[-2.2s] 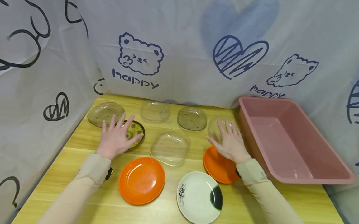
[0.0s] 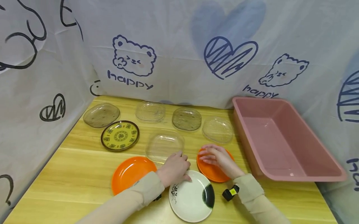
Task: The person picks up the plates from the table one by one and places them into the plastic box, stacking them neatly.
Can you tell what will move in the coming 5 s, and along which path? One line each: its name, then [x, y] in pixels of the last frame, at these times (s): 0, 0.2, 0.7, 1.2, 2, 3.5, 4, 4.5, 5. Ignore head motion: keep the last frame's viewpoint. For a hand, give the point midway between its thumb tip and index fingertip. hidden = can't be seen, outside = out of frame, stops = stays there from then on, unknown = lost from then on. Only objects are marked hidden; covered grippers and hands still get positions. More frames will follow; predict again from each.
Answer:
white plate with dark green patch: [192, 196] [192, 196] [190, 189] [186, 177] [187, 167] [191, 145] [195, 144] [199, 145] [207, 141]
left hand: [187, 173] [187, 172] [186, 166] [183, 156] [180, 148] [177, 134] [179, 136] [184, 137] [185, 133]
right hand: [202, 146] [202, 146] [203, 146] [204, 146] [204, 144] [202, 139] [202, 141] [207, 142] [215, 140]

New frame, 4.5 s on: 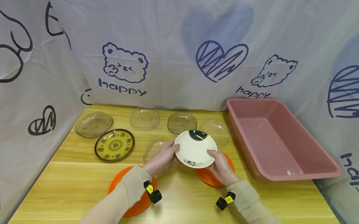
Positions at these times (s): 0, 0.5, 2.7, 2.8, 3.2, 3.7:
white plate with dark green patch: [196, 149] [204, 144] [271, 121] [271, 123] [265, 125] [259, 131]
left hand: [180, 142] [181, 137] [257, 164] [258, 166] [257, 166] [250, 165]
right hand: [203, 146] [211, 143] [274, 122] [274, 123] [268, 125] [262, 130]

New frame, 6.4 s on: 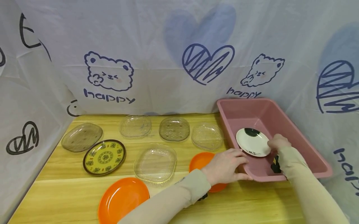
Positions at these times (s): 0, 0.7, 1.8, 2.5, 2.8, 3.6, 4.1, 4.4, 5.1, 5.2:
white plate with dark green patch: [254, 142] [255, 152] stops
orange plate: [205, 167] [205, 167] [205, 167] [208, 174] [204, 173] [193, 169] [188, 166] [188, 163] [189, 157] [189, 156]
left hand: [245, 167] [211, 144] [195, 156] [193, 158] [191, 155] [185, 146] [180, 141] [178, 140] [176, 137] [176, 137]
right hand: [266, 143] [250, 121] [217, 142] [213, 149] [213, 149] [207, 150] [205, 147] [204, 144] [200, 144] [200, 144]

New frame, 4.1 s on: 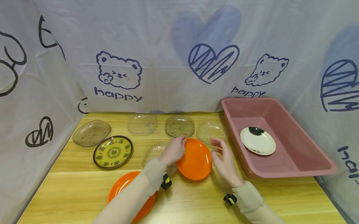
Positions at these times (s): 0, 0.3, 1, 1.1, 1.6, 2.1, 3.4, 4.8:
orange plate: [194, 159] [194, 156] [195, 151] [196, 150] [198, 148] [200, 149] [207, 146] [240, 129]
left hand: [186, 138] [184, 137] [182, 134] [182, 134] [183, 136] [186, 135] [187, 133] [209, 134]
right hand: [209, 144] [209, 141] [205, 141] [205, 141] [205, 141] [207, 143] [214, 143] [248, 127]

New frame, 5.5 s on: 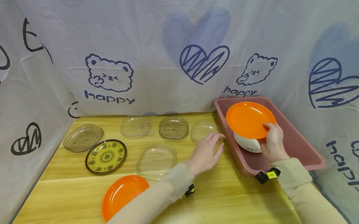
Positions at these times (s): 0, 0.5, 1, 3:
orange plate: [251, 120] [256, 118] [257, 118] [253, 134]
left hand: [220, 139] [234, 148] [239, 156] [241, 160]
right hand: [258, 117] [262, 116] [262, 116] [260, 133]

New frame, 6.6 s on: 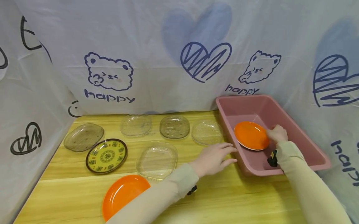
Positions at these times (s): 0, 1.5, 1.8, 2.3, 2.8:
left hand: [233, 152] [151, 154] [142, 161] [134, 174] [134, 179]
right hand: [264, 131] [184, 134] [172, 144] [163, 157] [161, 162]

